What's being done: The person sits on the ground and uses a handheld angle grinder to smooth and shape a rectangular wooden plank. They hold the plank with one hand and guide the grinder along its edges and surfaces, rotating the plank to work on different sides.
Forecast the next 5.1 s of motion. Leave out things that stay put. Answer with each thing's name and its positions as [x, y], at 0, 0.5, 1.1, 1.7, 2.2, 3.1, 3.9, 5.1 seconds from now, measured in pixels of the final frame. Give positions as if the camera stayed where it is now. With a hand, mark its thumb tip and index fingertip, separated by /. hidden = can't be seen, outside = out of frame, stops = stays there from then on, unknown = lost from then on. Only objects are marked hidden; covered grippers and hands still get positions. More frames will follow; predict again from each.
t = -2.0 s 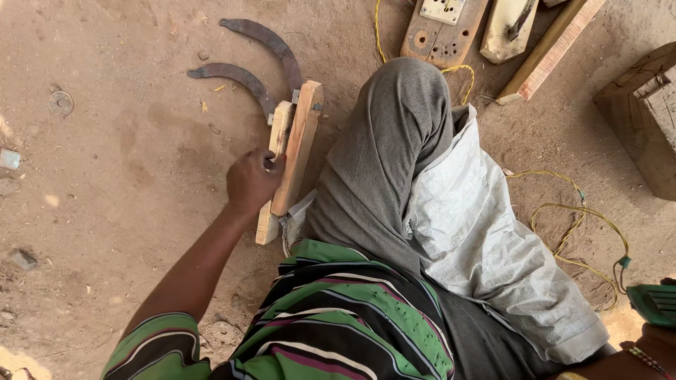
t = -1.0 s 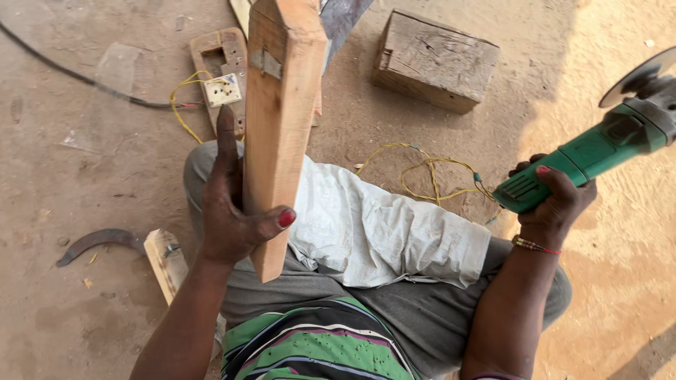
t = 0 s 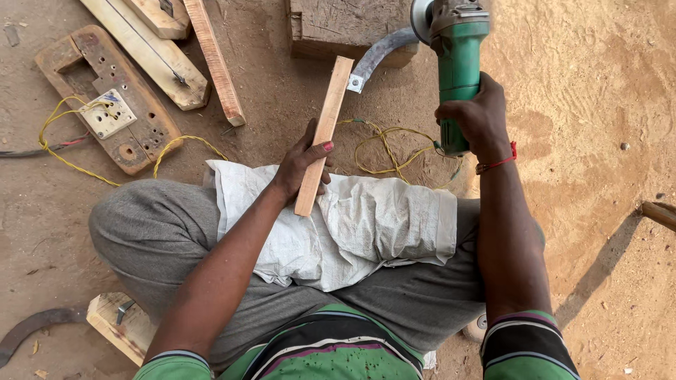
wooden plank with curved metal blade: [323, 136] [322, 133] [322, 132] [315, 136] [311, 137] [309, 142] [321, 131] [320, 126]
green angle grinder: [458, 58] [421, 83] [411, 91] [405, 91] [416, 98] hidden [408, 83] [400, 57]
left hand: [333, 151]/[313, 118] [333, 164]/[310, 119] [322, 183]/[303, 122] [314, 187]/[300, 124] [310, 183]/[302, 122] [313, 188]/[303, 124] [322, 181]/[299, 124] [323, 175]/[301, 117]
right hand: [442, 110]/[458, 86] [424, 131]/[439, 82] [414, 130]/[427, 82] [414, 131]/[425, 85] [412, 128]/[425, 90] unknown

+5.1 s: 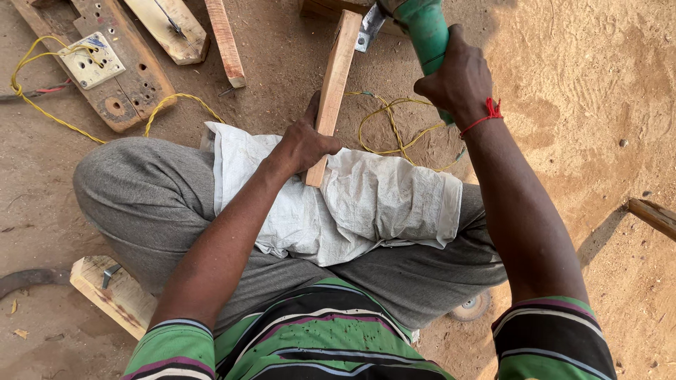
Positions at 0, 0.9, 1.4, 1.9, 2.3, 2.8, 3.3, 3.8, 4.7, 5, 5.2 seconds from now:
wooden plank with curved metal blade: [333, 98] [326, 101] [329, 108] [333, 118] [339, 116] [339, 115] [339, 116] [335, 115] [324, 122] [322, 133] [323, 136]
green angle grinder: [426, 30] [431, 56] [417, 61] [422, 47] [422, 47] [429, 40] [430, 54] [436, 49] [420, 70] [418, 66] [413, 69]
left hand: [332, 150]/[312, 86] [346, 126]/[322, 94] [345, 145]/[316, 99] [345, 162]/[310, 111] [350, 160]/[312, 114] [351, 160]/[312, 112] [350, 159]/[313, 112] [355, 148]/[322, 108] [347, 149]/[319, 128] [346, 160]/[314, 133] [348, 166]/[312, 133]
right hand: [423, 90]/[444, 47] [420, 104]/[440, 63] [416, 106]/[435, 63] [423, 98]/[443, 55] [433, 92]/[450, 46] [430, 86]/[448, 41] [440, 94]/[455, 48] [429, 95]/[449, 53] [409, 112]/[431, 70] stops

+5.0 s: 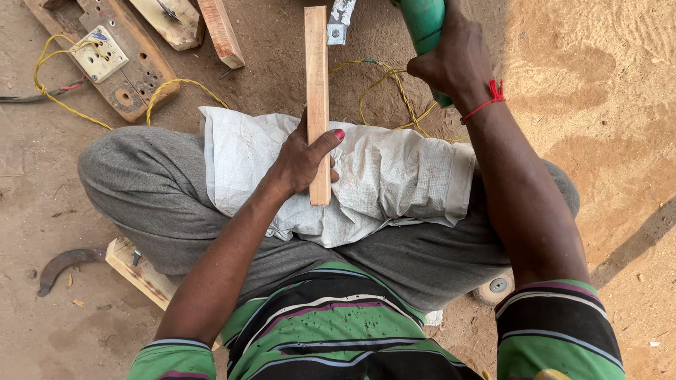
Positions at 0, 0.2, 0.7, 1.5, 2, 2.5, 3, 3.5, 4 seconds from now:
wooden plank with curved metal blade: [318, 106] [320, 109] [322, 122] [322, 133] [319, 140] [322, 141] [326, 145] [322, 133] [321, 128]
green angle grinder: [424, 19] [420, 23] [422, 23] [423, 22] outside outside outside outside outside
left hand: [341, 133]/[313, 108] [344, 139]/[312, 108] [349, 155]/[316, 116] [351, 168]/[317, 131] [345, 177]/[308, 150] [338, 125]/[335, 121] [334, 127]/[334, 123] [330, 109]/[334, 113] [330, 102]/[335, 108]
right hand: [414, 70]/[437, 13] [417, 72]/[439, 17] [420, 66]/[442, 14] [425, 63]/[450, 12] [416, 46]/outside [433, 46]/outside [436, 44]/outside [437, 45]/outside [429, 57]/outside

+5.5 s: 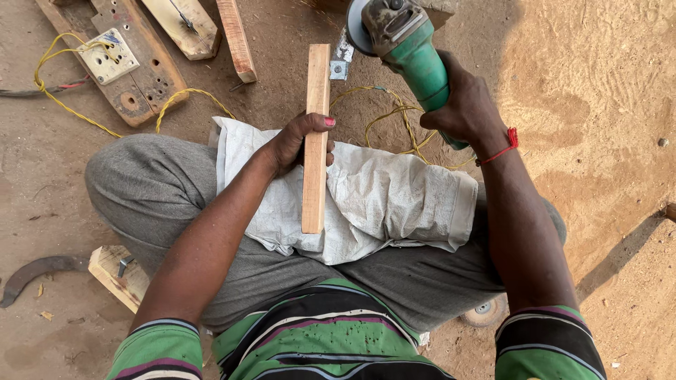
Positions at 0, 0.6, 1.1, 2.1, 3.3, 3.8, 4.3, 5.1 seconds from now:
wooden plank with curved metal blade: [316, 138] [314, 138] [315, 140] [330, 149] [333, 156] [334, 158] [334, 156] [341, 151]
green angle grinder: [415, 60] [407, 64] [416, 49] [437, 49] [467, 46] [457, 47] [427, 44] [442, 42]
left hand: [331, 123]/[332, 125] [329, 123]/[328, 123] [329, 127]/[328, 128] [352, 153]/[339, 136] [358, 163]/[322, 133] [358, 167]/[326, 136] [355, 159]/[326, 132] [362, 153]/[336, 130]
right hand: [422, 119]/[430, 54] [419, 122]/[426, 59] [411, 110]/[428, 51] [430, 96]/[452, 44] [446, 82]/[477, 34] [446, 77]/[467, 39] [426, 86]/[445, 31] [429, 91]/[449, 41]

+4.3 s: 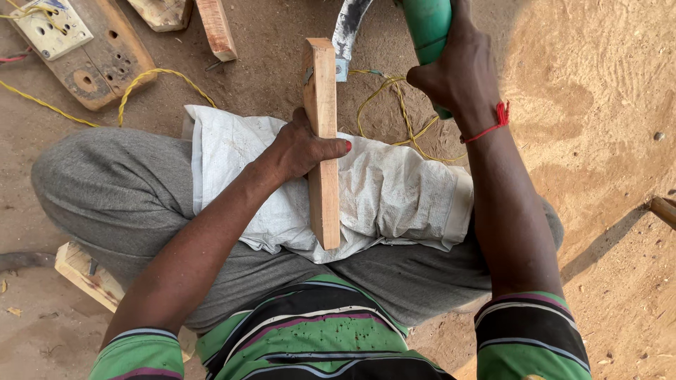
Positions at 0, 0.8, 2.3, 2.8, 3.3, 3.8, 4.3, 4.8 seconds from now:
wooden plank with curved metal blade: [323, 144] [331, 137] [325, 140] [325, 141] [323, 147] [317, 146] [324, 154] [353, 162]
green angle grinder: [429, 21] [446, 19] [473, 30] [480, 13] [469, 16] [389, 30] [462, 37] [470, 37]
left hand: [346, 149]/[314, 115] [354, 142]/[325, 113] [348, 144]/[319, 116] [349, 144]/[320, 114] [350, 155]/[317, 116] [339, 144]/[312, 120] [349, 144]/[335, 131] [373, 137]/[362, 140]
right hand: [425, 69]/[450, 7] [427, 74]/[454, 19] [446, 72]/[484, 21] [451, 65]/[491, 17] [445, 63]/[485, 13] [399, 98]/[422, 52] [446, 80]/[484, 33] [452, 65]/[484, 33]

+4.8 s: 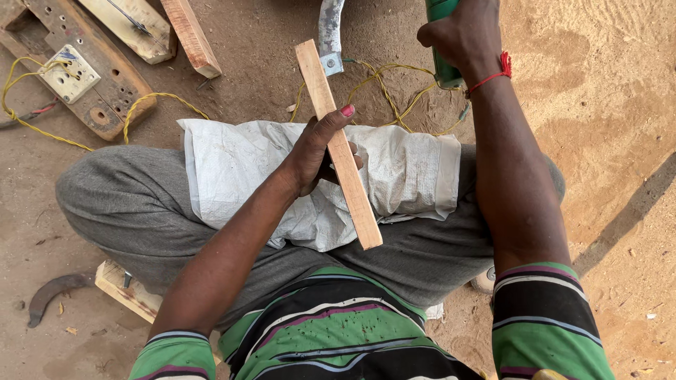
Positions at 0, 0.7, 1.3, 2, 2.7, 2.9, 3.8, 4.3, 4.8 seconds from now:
wooden plank with curved metal blade: [338, 145] [338, 145] [309, 144] [302, 138] [303, 140] [303, 144] [321, 156] [337, 163] [344, 163]
green angle grinder: [440, 7] [444, 1] [395, 19] [384, 33] [389, 17] [389, 25] [395, 23] [416, 12] outside
left hand: [348, 113]/[347, 125] [344, 113]/[350, 129] [316, 120]/[326, 133] [312, 119]/[317, 126] [310, 121]/[319, 131] [308, 122]/[321, 133] [321, 128]/[334, 142] [337, 131]/[351, 146] [338, 124]/[351, 141]
right hand: [429, 38]/[454, 0] [423, 38]/outside [406, 77]/[419, 25] [404, 96]/[409, 44] [401, 90]/[411, 37] [403, 88]/[415, 37] [405, 75]/[419, 20] [410, 61]/[432, 9] [415, 45]/outside

